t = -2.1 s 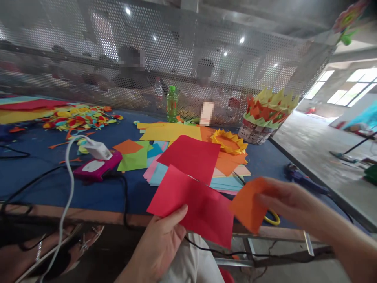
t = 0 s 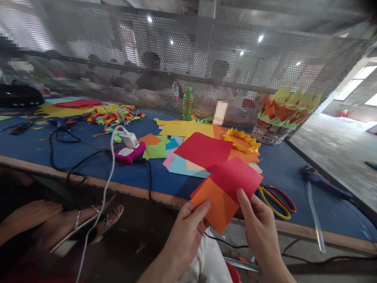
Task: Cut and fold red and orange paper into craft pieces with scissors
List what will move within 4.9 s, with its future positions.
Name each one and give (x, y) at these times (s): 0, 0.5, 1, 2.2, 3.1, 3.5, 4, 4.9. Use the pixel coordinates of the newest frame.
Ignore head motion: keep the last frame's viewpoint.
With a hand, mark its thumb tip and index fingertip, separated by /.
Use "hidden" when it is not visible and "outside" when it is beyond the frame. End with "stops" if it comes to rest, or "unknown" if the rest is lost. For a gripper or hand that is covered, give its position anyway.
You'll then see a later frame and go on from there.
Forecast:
red rectangular paper strip: (232, 181) (247, 182) (249, 183) (247, 183) (248, 187) (246, 189) (245, 195) (243, 221)
orange paper square: (216, 204) (216, 208) (218, 210) (218, 210) (220, 214) (220, 215) (221, 219) (221, 245)
left hand: (212, 200)/(212, 194) (212, 202)/(218, 193) (215, 202)/(221, 193) (215, 204)/(221, 197) (218, 207)/(221, 201) (218, 209)/(221, 203) (219, 212)/(223, 205) (223, 231)/(220, 213)
right hand: (237, 194)/(229, 192) (244, 194)/(236, 186) (245, 194)/(237, 190) (245, 195)/(236, 188) (248, 197)/(237, 191) (244, 200)/(239, 205) (237, 216)/(238, 223) (266, 251)/(250, 258)

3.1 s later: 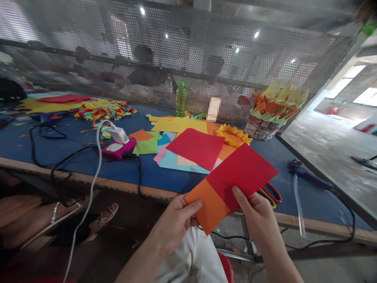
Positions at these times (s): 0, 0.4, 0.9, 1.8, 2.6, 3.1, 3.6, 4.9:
red rectangular paper strip: (236, 179) (233, 181) (233, 187) (230, 212) (232, 214) (221, 207) (211, 204) (218, 113)
orange paper square: (207, 205) (207, 207) (208, 211) (208, 233) (211, 235) (199, 231) (192, 224) (194, 123)
scissors with yellow and red handles: (268, 193) (268, 193) (268, 193) (268, 193) (268, 193) (261, 191) hidden (228, 162)
left hand: (206, 199)/(209, 193) (205, 201)/(209, 196) (207, 204)/(212, 197) (211, 222)/(209, 206) (218, 223)/(212, 206) (206, 222)/(200, 203) (199, 209)/(196, 196) (199, 122)/(201, 116)
right hand: (234, 189)/(225, 183) (231, 192)/(226, 197) (224, 207)/(226, 215) (249, 239)/(236, 246) (251, 256)/(234, 256) (270, 198)/(263, 191) unknown

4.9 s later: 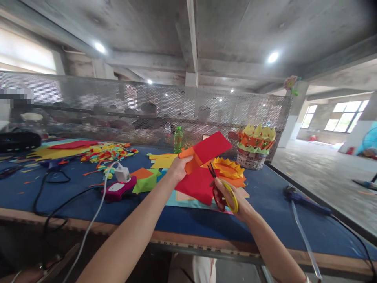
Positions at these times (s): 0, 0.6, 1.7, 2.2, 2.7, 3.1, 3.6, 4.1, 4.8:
red rectangular paper strip: (209, 149) (219, 157) (222, 157) (223, 158) (224, 158) (225, 158) (225, 158) (224, 162) (227, 163)
orange paper square: (190, 159) (199, 165) (200, 166) (200, 166) (200, 166) (200, 166) (200, 166) (202, 169) (204, 170)
left hand: (194, 157)/(196, 153) (202, 163)/(207, 158) (204, 162)/(208, 158) (204, 162)/(207, 156) (204, 162)/(208, 156) (205, 162)/(207, 156) (205, 163)/(208, 158) (208, 165)/(209, 160) (211, 166)/(210, 162)
right hand: (216, 179)/(212, 188) (214, 184)/(217, 192) (216, 184)/(216, 192) (215, 185)/(216, 193) (215, 186)/(217, 195) (214, 187)/(219, 197) (213, 189)/(219, 197) (215, 188)/(217, 196) (215, 188)/(221, 198)

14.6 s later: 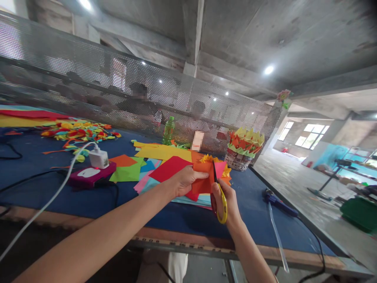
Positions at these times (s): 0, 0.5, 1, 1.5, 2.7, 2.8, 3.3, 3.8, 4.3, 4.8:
red rectangular paper strip: (220, 170) (220, 174) (224, 185) (228, 197) stops
orange paper square: (202, 178) (203, 178) (202, 177) (197, 172) (202, 177) (204, 180) (224, 172) (203, 179) (180, 183) (180, 183)
scissors with yellow and red handles: (218, 197) (218, 197) (219, 195) (221, 194) (210, 214) stops
small red paper square: hidden hidden hidden hidden hidden hidden (194, 168) (181, 147) (187, 167) (175, 168)
left hand: (215, 174)/(215, 171) (216, 176)/(214, 172) (209, 172)/(209, 168) (203, 168)/(203, 163) (206, 175)/(204, 168) (208, 178)/(206, 170) (197, 166)/(194, 163) (184, 145)/(183, 143) (191, 164)/(190, 163) (179, 163)/(177, 165)

